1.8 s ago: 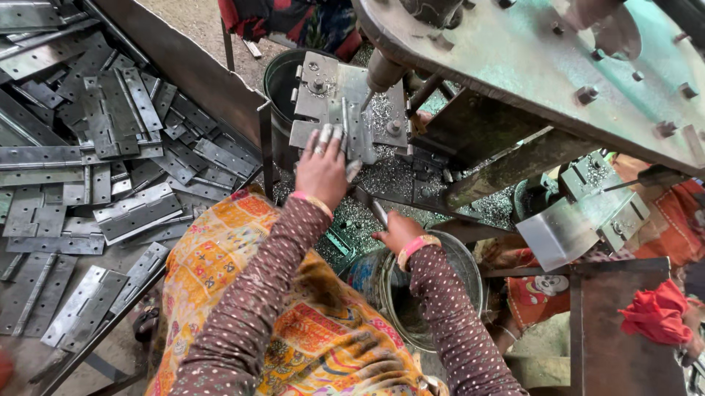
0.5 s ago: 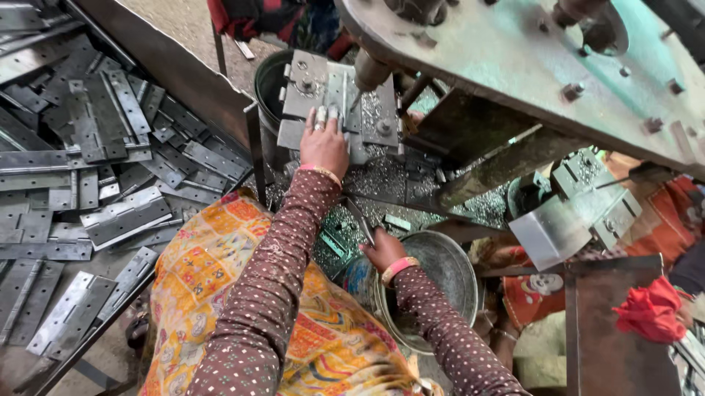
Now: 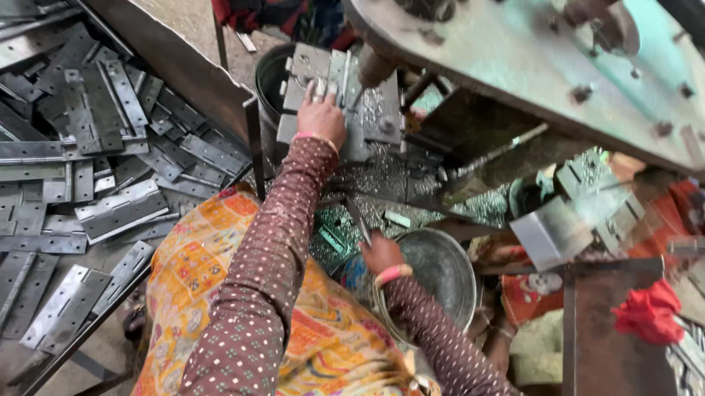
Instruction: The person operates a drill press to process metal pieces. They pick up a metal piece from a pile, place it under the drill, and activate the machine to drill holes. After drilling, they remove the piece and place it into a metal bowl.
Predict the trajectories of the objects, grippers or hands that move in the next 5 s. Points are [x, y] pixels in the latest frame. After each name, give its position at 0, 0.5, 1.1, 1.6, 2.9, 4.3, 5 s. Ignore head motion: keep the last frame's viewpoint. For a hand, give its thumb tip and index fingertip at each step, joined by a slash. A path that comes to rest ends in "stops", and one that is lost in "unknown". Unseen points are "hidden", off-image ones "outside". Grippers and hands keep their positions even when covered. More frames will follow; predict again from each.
drill press lever handle: [361, 224] [363, 205] [360, 203] [360, 208] [358, 222] [361, 215] [374, 195]
steel butt hinge: [344, 79] [339, 157] [328, 126] [337, 125] [336, 107] [331, 78] [347, 78]
left hand: [337, 118]/[332, 123] [340, 176]/[336, 163] [344, 140]/[322, 109] [337, 151]/[329, 133] [335, 138]/[325, 137] [338, 142]/[334, 146] [8, 175]/outside
right hand: [357, 249]/[369, 250] [359, 229]/[376, 222] [358, 228]/[376, 221] [358, 234]/[376, 230] [356, 243]/[369, 239] [358, 236]/[373, 232] [376, 223]/[388, 219]

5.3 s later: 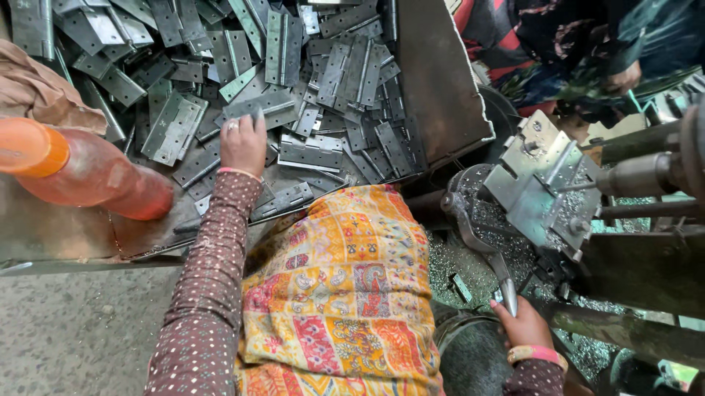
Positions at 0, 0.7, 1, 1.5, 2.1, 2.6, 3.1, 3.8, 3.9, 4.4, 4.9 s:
drill press lever handle: [503, 279] [497, 289] [500, 292] [507, 289] [511, 287] [491, 289] [482, 294] [501, 282] [497, 288] [505, 284] [517, 295]
steel butt hinge: [262, 111] [310, 165] [484, 168] [542, 234] [548, 218] [541, 214] [545, 196] [557, 182] [560, 176] [547, 194] [554, 231]
left hand: [256, 127]/[259, 112] [302, 177]/[294, 171] [472, 192]/[474, 180] [536, 268]/[520, 237] [527, 246]/[519, 233] [523, 236]/[517, 219] [525, 228]/[515, 212] [532, 213]/[513, 212] [544, 205]/[520, 204] [525, 232]/[509, 227] [564, 255]/[552, 251]
right hand: [493, 303]/[501, 305] [482, 307]/[498, 312] [483, 308]/[501, 312] [487, 304]/[503, 306] [492, 304]/[506, 309] [472, 303]/[484, 309] [467, 308]/[480, 313] [484, 303]/[498, 307] [479, 305]/[493, 310] [501, 294]/[510, 303] [540, 300]/[550, 303]

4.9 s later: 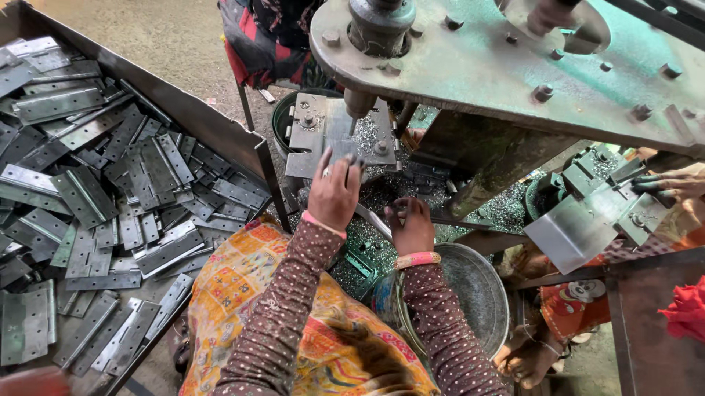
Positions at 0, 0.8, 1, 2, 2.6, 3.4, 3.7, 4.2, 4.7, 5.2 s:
drill press lever handle: [373, 219] [379, 220] [375, 219] [373, 234] [371, 236] [379, 228] [376, 224] stops
steel butt hinge: [343, 157] [345, 158] [342, 152] [342, 133] [341, 123] [339, 110] stops
steel butt hinge: [170, 161] [170, 161] [170, 161] [170, 161] [170, 161] [170, 161] [170, 161] [153, 146] [224, 158] [327, 162]
left hand: [361, 168]/[354, 172] [358, 179]/[339, 164] [343, 173]/[336, 158] [342, 162]/[333, 148] [348, 159]/[339, 153] [298, 171]/[292, 169] [200, 170]/[172, 160] [166, 170]/[166, 169] [225, 165]/[211, 165] [344, 194]/[320, 162]
right hand: [388, 210]/[399, 206] [387, 212]/[398, 209] [374, 227]/[392, 215] [372, 253]/[385, 248] [371, 255]/[385, 251] [379, 246]/[396, 240] [378, 243]/[395, 239] [378, 245]/[393, 243] [372, 248]/[390, 244] [370, 249]/[390, 245]

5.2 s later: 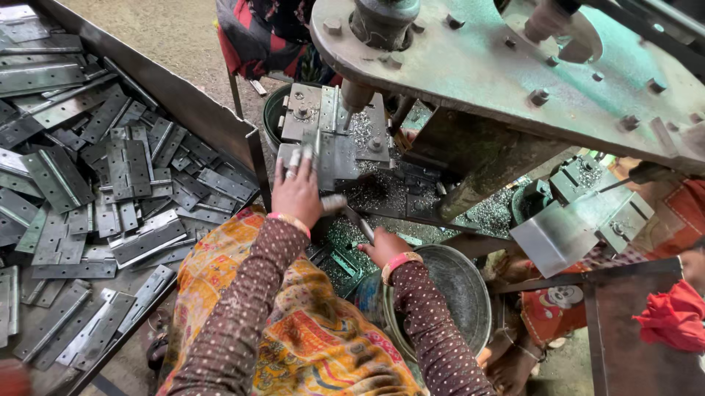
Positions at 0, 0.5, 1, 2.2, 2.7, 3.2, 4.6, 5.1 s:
drill press lever handle: [363, 225] [362, 223] [364, 238] [362, 245] [364, 240] [364, 219] [370, 223] [361, 215]
steel butt hinge: [321, 157] [332, 166] [331, 150] [332, 137] [334, 138] [335, 126] [340, 173] [330, 141]
left hand: [336, 191]/[313, 158] [331, 191]/[325, 177] [328, 173]/[323, 169] [334, 159]/[326, 151] [335, 166]/[325, 161] [341, 155]/[329, 159] [338, 204]/[337, 187] [343, 147]/[339, 143]
right hand: [359, 247]/[379, 244] [356, 241]/[375, 234] [358, 250]/[373, 251] [360, 259]/[370, 256] [362, 258]/[375, 261] [362, 243]/[380, 235] [379, 206]/[395, 203] [374, 214]/[388, 203]

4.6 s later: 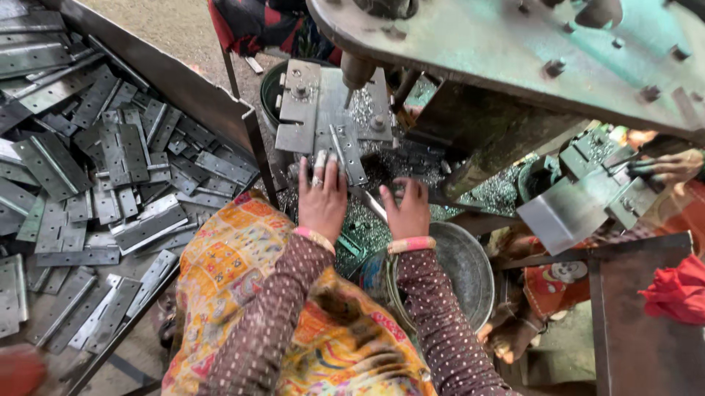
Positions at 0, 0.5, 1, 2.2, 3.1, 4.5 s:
drill press lever handle: [373, 205] [364, 196] [362, 200] [365, 214] [364, 215] [370, 220]
steel butt hinge: [340, 154] [329, 120] [330, 142] [327, 113] [333, 101] [335, 80]
left hand: [340, 186]/[338, 168] [343, 125]/[339, 121] [345, 167]/[324, 150] [334, 139]/[317, 127] [336, 130]/[330, 134] [340, 126]/[338, 133]
right hand: [382, 187]/[398, 183] [376, 194]/[390, 183] [358, 227]/[377, 210] [362, 232]/[378, 226] stops

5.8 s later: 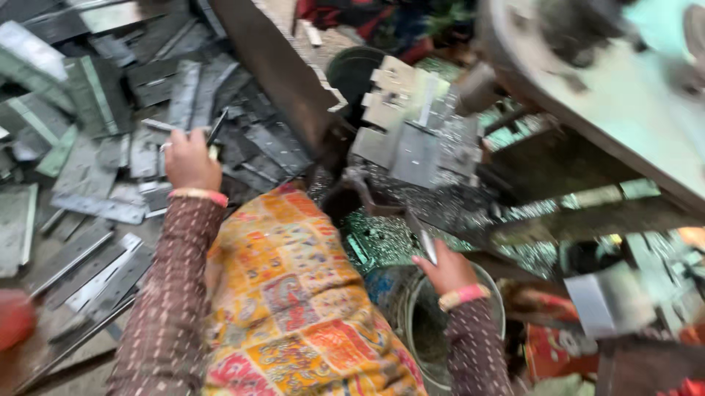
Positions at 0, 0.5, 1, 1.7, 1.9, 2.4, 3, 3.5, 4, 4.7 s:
drill press lever handle: [422, 236] [419, 241] [420, 236] [416, 234] [411, 245] [419, 234] [418, 234] [411, 244] [409, 256] [434, 250]
steel butt hinge: [193, 130] [431, 165] [431, 151] [430, 163] [432, 161] [426, 148] [429, 147] [436, 129] [437, 122] [451, 203]
left hand: [209, 149]/[204, 136] [427, 183]/[413, 152] [423, 166]/[408, 145] [411, 180]/[401, 165] [416, 179]/[402, 165] [419, 167]/[401, 155] [412, 172]/[403, 160] [417, 161]/[407, 156] [414, 148]/[405, 150] [427, 218]/[430, 186]
right hand: [415, 257]/[434, 251] [407, 260]/[428, 253] [407, 257]/[429, 249] [408, 259]/[427, 251] [405, 265]/[418, 264] [413, 257]/[431, 251] [409, 256]/[426, 253] [403, 267]/[422, 257] [400, 273]/[415, 267] [460, 230]/[462, 228]

